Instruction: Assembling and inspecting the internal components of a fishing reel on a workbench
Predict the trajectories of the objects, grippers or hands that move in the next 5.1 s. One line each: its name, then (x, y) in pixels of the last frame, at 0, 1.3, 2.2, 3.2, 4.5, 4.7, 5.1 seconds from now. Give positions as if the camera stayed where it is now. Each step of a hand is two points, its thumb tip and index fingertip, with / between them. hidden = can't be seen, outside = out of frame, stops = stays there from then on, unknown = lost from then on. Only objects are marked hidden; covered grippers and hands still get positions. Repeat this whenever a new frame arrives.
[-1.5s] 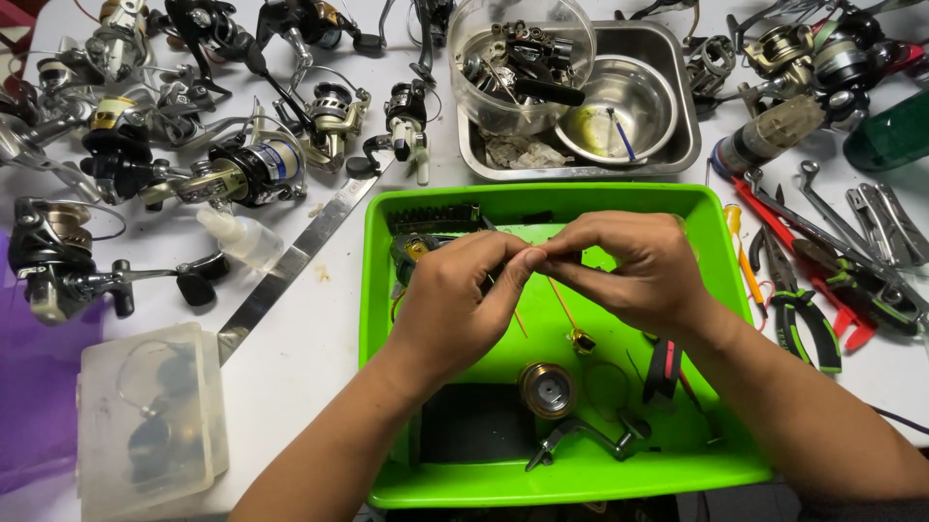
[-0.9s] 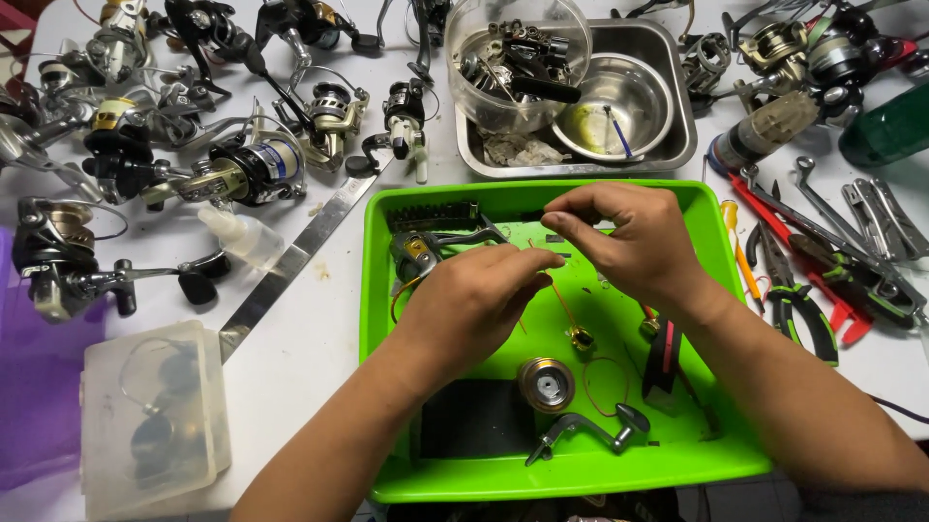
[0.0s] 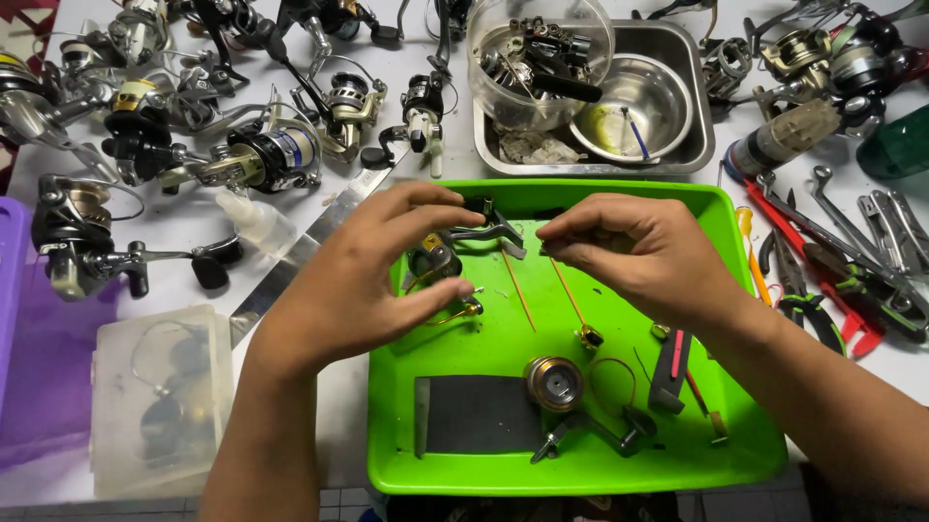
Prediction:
dark spinning reel body with gold bail: (440, 264) (479, 270) (479, 270) (477, 275) (478, 271) (478, 267) (473, 264)
small dark sandpaper strip: (555, 244) (508, 277) (502, 288) stops
left hand: (470, 290)/(480, 223) (484, 288)/(495, 248) (487, 285)/(496, 249) (490, 287)/(496, 249) (489, 287)/(496, 248) (485, 284)/(493, 245) (480, 280)/(484, 245)
right hand: (554, 253)/(539, 235) (517, 296)/(502, 270) (512, 293)/(496, 282) (512, 300)/(503, 295) stops

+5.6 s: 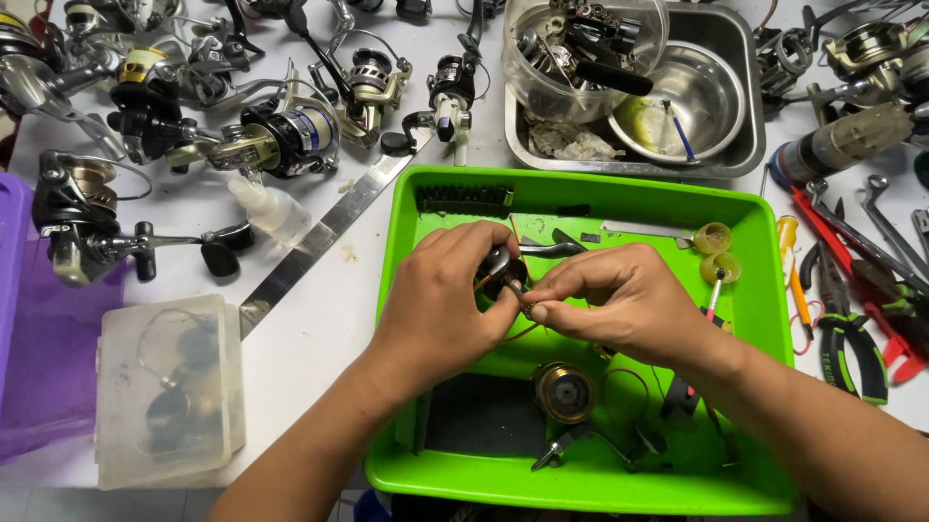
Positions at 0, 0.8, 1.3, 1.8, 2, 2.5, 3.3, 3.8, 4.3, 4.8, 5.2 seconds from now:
small dark sandpaper strip: (525, 302) (521, 297) (523, 294) (535, 272) (529, 274) (523, 287) stops
right hand: (537, 315)/(536, 309) (532, 306)/(528, 300) (527, 308)/(517, 286) (544, 289)/(532, 263) (536, 296)/(526, 266) (531, 303)/(522, 276) stops

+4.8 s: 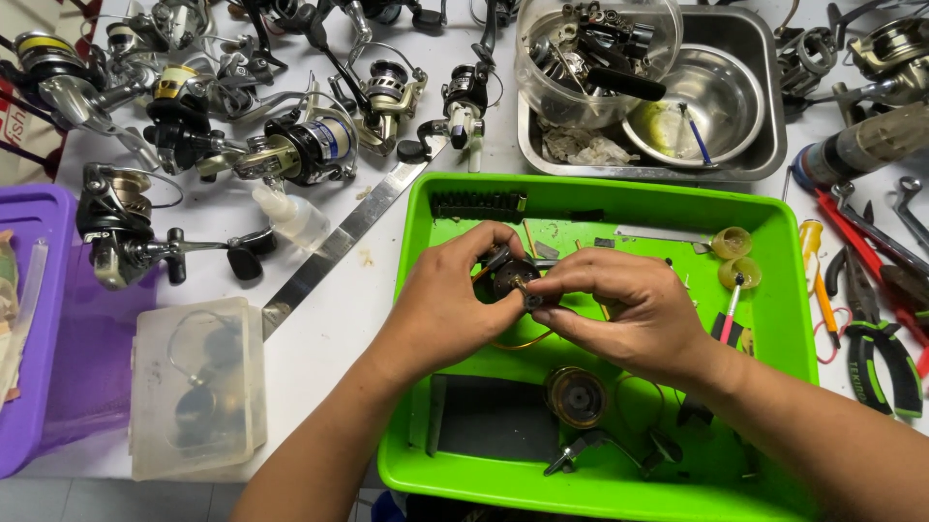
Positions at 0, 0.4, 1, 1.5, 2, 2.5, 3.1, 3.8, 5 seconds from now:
dark spinning reel body with gold bail: (509, 278) (509, 278) (512, 280) (513, 280) (534, 306) (543, 297) (545, 281) (518, 256) (526, 251)
small dark sandpaper strip: (534, 300) (534, 300) (568, 281) hidden hidden hidden hidden hidden (707, 190)
left hand: (517, 295)/(522, 253) (518, 293)/(522, 252) (517, 294)/(524, 254) (518, 284)/(516, 244) (531, 292)/(536, 273) (504, 243)/(538, 256) (538, 315)/(542, 227) (538, 300)/(505, 208) (542, 299)/(516, 193)
right hand: (544, 312)/(532, 289) (544, 312)/(532, 289) (569, 296)/(563, 267) (595, 263)/(586, 255) (581, 225)/(566, 219) (584, 218)/(567, 202) (594, 217)/(575, 206) (588, 221)/(569, 211) (694, 204)/(683, 178)

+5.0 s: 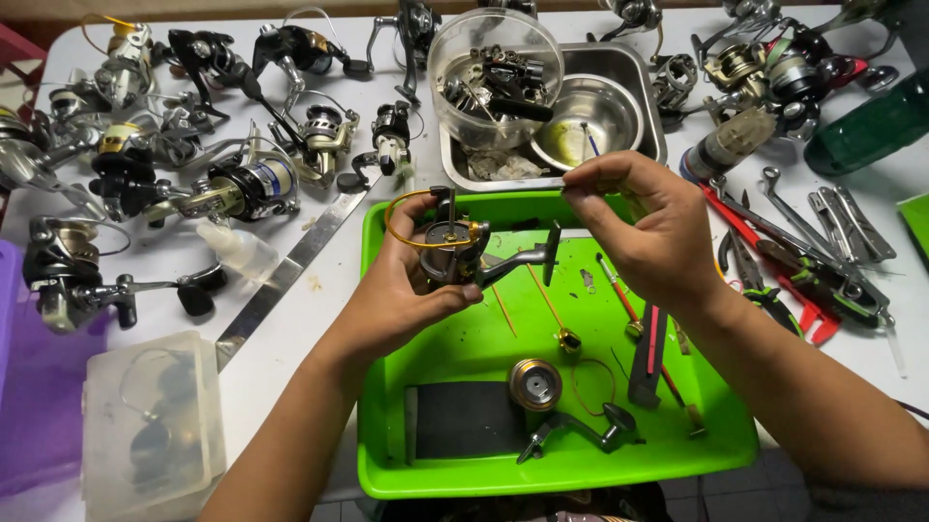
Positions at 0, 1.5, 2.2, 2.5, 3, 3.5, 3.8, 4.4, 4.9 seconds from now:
dark spinning reel body with gold bail: (454, 254) (458, 265) (458, 266) (456, 261) (446, 250) (441, 246) stops
small dark sandpaper strip: (586, 186) (538, 259) stops
left hand: (470, 293)/(442, 206) (448, 277)/(479, 235) (452, 286)/(472, 231) (460, 289)/(470, 221) (451, 271)/(454, 216) (447, 264)/(449, 215) (446, 260)/(446, 206) (453, 264)/(450, 219) (463, 276)/(428, 205)
right hand: (578, 198)/(565, 178) (552, 256)/(549, 249) (561, 238)/(539, 229) (570, 236)/(540, 205) (549, 254)/(551, 256) (562, 231)/(553, 227) (567, 232)/(553, 212) (641, 227)/(630, 157) (621, 237)/(613, 212)

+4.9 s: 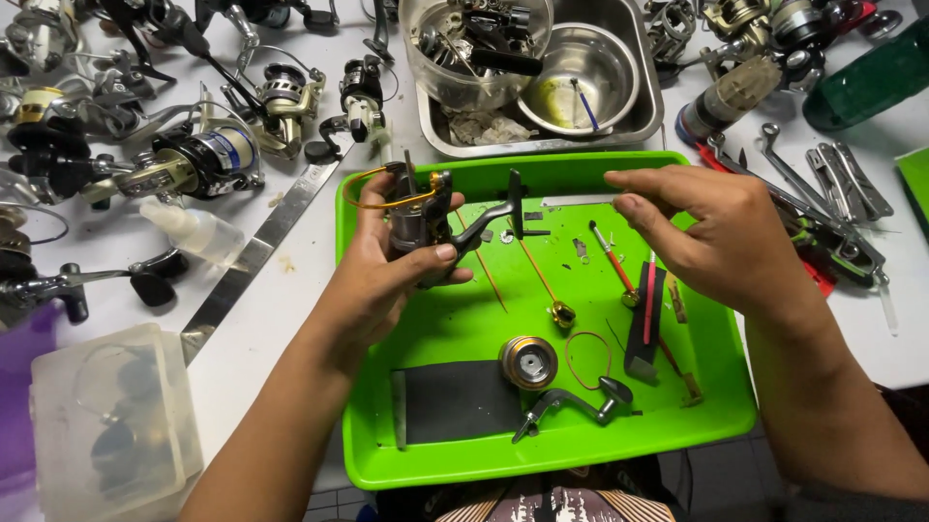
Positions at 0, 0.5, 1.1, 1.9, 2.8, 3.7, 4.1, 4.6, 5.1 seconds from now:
dark spinning reel body with gold bail: (420, 226) (412, 214) (408, 212) (417, 218) (466, 256) (436, 237) stops
silver offset ring wrench: (777, 199) (777, 199) (777, 199) (777, 199) (777, 199) (777, 199) (772, 182) (814, 88) (549, 174)
small gold drag knob: (563, 315) (570, 334) (566, 356) stops
left hand: (449, 254)/(407, 177) (442, 247)/(412, 175) (437, 234)/(413, 190) (450, 249)/(426, 181) (485, 295)/(470, 193) (479, 274)/(425, 179) (476, 270)/(422, 182) (482, 273)/(436, 178) (479, 272)/(431, 170)
right hand: (620, 206)/(610, 178) (565, 331)/(572, 321) (674, 222)/(670, 194) (652, 230)/(645, 206) (668, 224)/(670, 192) (853, 201)/(838, 189) (784, 199)/(771, 197) (832, 120)/(797, 106) (579, 191)/(559, 178)

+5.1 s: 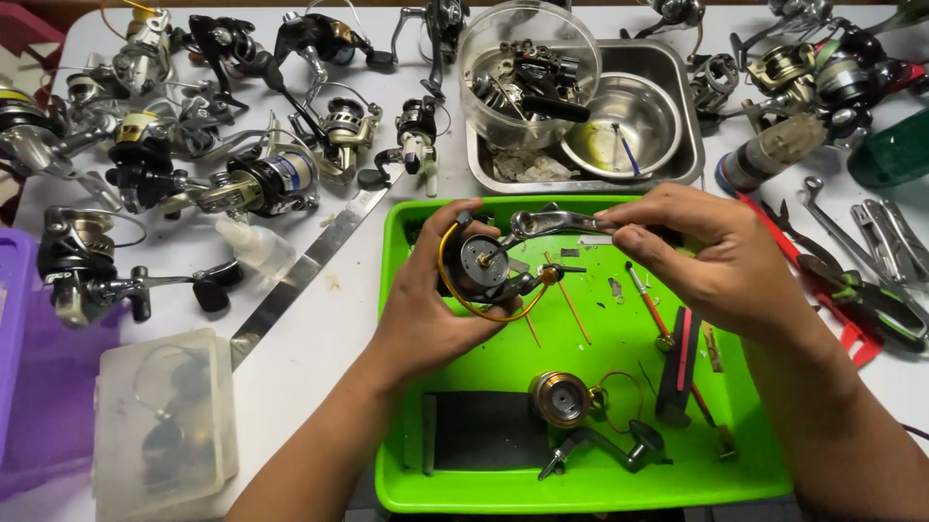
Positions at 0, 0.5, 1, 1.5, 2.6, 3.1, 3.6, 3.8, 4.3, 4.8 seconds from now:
dark spinning reel body with gold bail: (480, 265) (483, 268) (490, 275) (488, 284) (481, 291) (480, 292) (484, 289) (484, 288) (486, 287) (489, 328)
silver offset ring wrench: (595, 223) (591, 234) (567, 265) (561, 271) (565, 283) (564, 284) (565, 275) (564, 271) (561, 274) (564, 306)
left hand: (517, 308)/(479, 208) (507, 313)/(486, 212) (516, 317)/(490, 221) (513, 329)/(493, 230) (517, 343)/(496, 244) (516, 343)/(495, 245) (527, 338)/(491, 241) (525, 335)/(488, 244) (524, 328)/(485, 244) (501, 391)/(529, 286)
right hand: (620, 238)/(601, 224) (623, 244)/(608, 229) (586, 273)/(569, 254) (580, 281)/(560, 259) (580, 292)/(558, 268) (581, 292)/(557, 272) (582, 286)/(560, 261) (582, 287)/(559, 264) (580, 286)/(558, 260) (581, 307)/(559, 286)

